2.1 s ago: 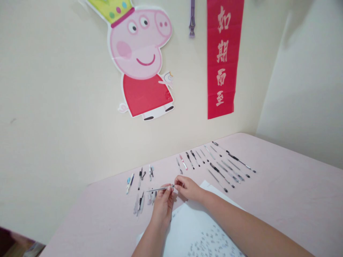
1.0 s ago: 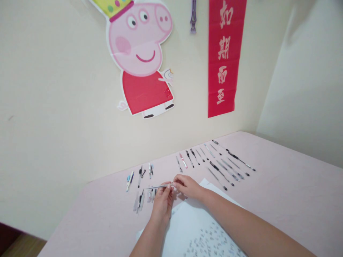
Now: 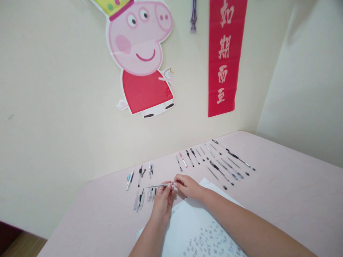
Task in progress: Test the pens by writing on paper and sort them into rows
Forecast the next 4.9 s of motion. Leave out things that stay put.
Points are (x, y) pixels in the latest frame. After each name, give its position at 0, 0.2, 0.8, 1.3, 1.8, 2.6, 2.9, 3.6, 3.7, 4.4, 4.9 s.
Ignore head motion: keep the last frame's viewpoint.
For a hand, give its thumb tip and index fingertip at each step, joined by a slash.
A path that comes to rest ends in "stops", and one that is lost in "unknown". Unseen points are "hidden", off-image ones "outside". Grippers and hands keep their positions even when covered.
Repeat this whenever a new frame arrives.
clear pen with black end: (161, 186) (161, 186) (161, 186) (161, 185) (161, 185) (182, 189) (188, 173) (208, 181) stops
left hand: (172, 184)/(169, 183) (172, 184)/(169, 183) (172, 184)/(170, 183) (172, 184)/(170, 183) (172, 183)/(170, 183) (181, 189)/(185, 201) (187, 195)/(187, 206) (194, 208)/(199, 207) stops
right hand: (175, 184)/(176, 187) (175, 182)/(179, 189) (174, 183)/(176, 187) (174, 183)/(178, 189) (174, 181)/(178, 189) (178, 180)/(170, 174) (181, 172)/(177, 173) (201, 189)/(201, 190) (201, 190)/(201, 191) stops

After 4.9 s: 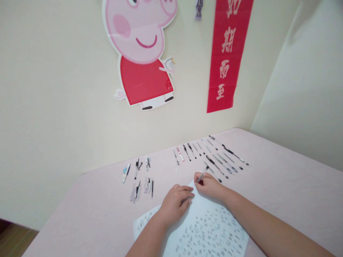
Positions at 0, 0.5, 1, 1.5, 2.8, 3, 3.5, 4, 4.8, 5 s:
clear pen with black end: (202, 176) (202, 176) (202, 176) (207, 176) (182, 178) (182, 182) (182, 180) (179, 185) (183, 170) (183, 170)
left hand: (191, 201)/(197, 198) (191, 201)/(197, 198) (191, 201)/(197, 198) (189, 196)/(195, 198) (176, 183)/(179, 184) (176, 182)/(180, 183) (176, 181)/(177, 180) (174, 179)/(173, 177) (169, 177)/(168, 176) (171, 177)/(170, 177)
right hand: (197, 184)/(196, 186) (198, 184)/(197, 186) (198, 184)/(197, 186) (196, 177)/(194, 179) (180, 173)/(174, 170) (181, 174)/(174, 171) (184, 174)/(177, 170) (175, 180)/(172, 174) (178, 169)/(179, 170) (177, 171)/(179, 172)

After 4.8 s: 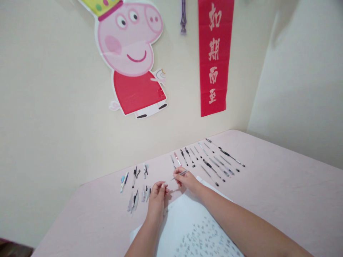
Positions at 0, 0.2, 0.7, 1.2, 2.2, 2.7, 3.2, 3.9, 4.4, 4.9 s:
clear pen with black end: (178, 176) (178, 176) (176, 178) (176, 178) (173, 164) (170, 177) (169, 166) (166, 164) stops
left hand: (165, 183)/(165, 183) (166, 184)/(167, 184) (170, 185)/(169, 187) (169, 186)/(169, 187) (163, 183)/(159, 182) (177, 195)/(180, 196) (177, 196)/(180, 197) (177, 197)/(181, 198) (176, 196)/(180, 196) (161, 192)/(164, 189)
right hand: (173, 175)/(175, 176) (172, 177)/(175, 178) (171, 178)/(176, 180) (171, 177)/(177, 181) (180, 165)/(179, 164) (174, 181)/(169, 180) (172, 175)/(172, 177) (169, 172)/(170, 174) (168, 173)/(165, 173) (171, 181)/(167, 180)

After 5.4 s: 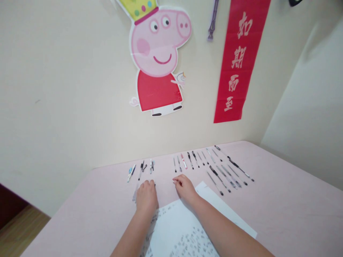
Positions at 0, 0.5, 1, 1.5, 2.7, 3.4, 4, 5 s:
black ink refill: (160, 190) (164, 189) (170, 194) (173, 195) stops
clear pen barrel: (154, 189) (161, 189) (168, 190) stops
small black and clear pen end piece: hidden hidden hidden hidden (171, 182) (173, 182) (169, 182) (162, 185)
left hand: (151, 190)/(153, 185) (158, 191)/(163, 182) (164, 191)/(168, 181) (162, 193)/(166, 182) (161, 188)/(164, 179) (163, 189)/(166, 182) stops

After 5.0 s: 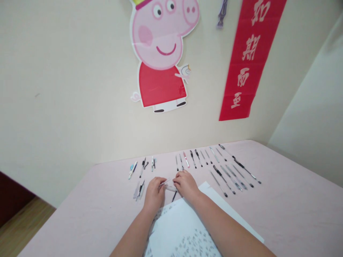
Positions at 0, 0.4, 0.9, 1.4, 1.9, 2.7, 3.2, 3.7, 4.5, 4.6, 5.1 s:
black ink refill: (175, 195) (175, 195) (175, 195) (175, 195) (175, 195) (175, 195) (174, 195) (172, 193) (181, 168) (181, 168) (177, 171)
right hand: (174, 183)/(173, 186) (174, 182)/(173, 185) (174, 180)/(171, 180) (173, 179)/(171, 180) (173, 179)/(172, 180) (172, 191)/(173, 188) (177, 187)/(173, 188) (178, 192)/(177, 192) (176, 171)/(176, 171) (176, 171)/(176, 171) (172, 175)/(171, 176)

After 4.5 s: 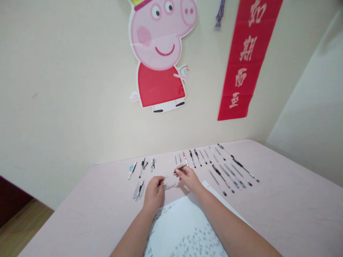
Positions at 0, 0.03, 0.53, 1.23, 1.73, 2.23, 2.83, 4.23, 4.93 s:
black ink refill: (181, 167) (181, 167) (176, 171) (165, 173) (162, 171) (164, 172) (168, 174) (171, 175) (166, 174)
right hand: (176, 170)/(176, 171) (176, 170)/(175, 171) (172, 175)/(171, 175) (170, 182)/(166, 179) (167, 190)/(165, 190) (178, 181)/(178, 183) (180, 171)/(175, 170) (177, 170)/(176, 167) (177, 186)/(179, 182)

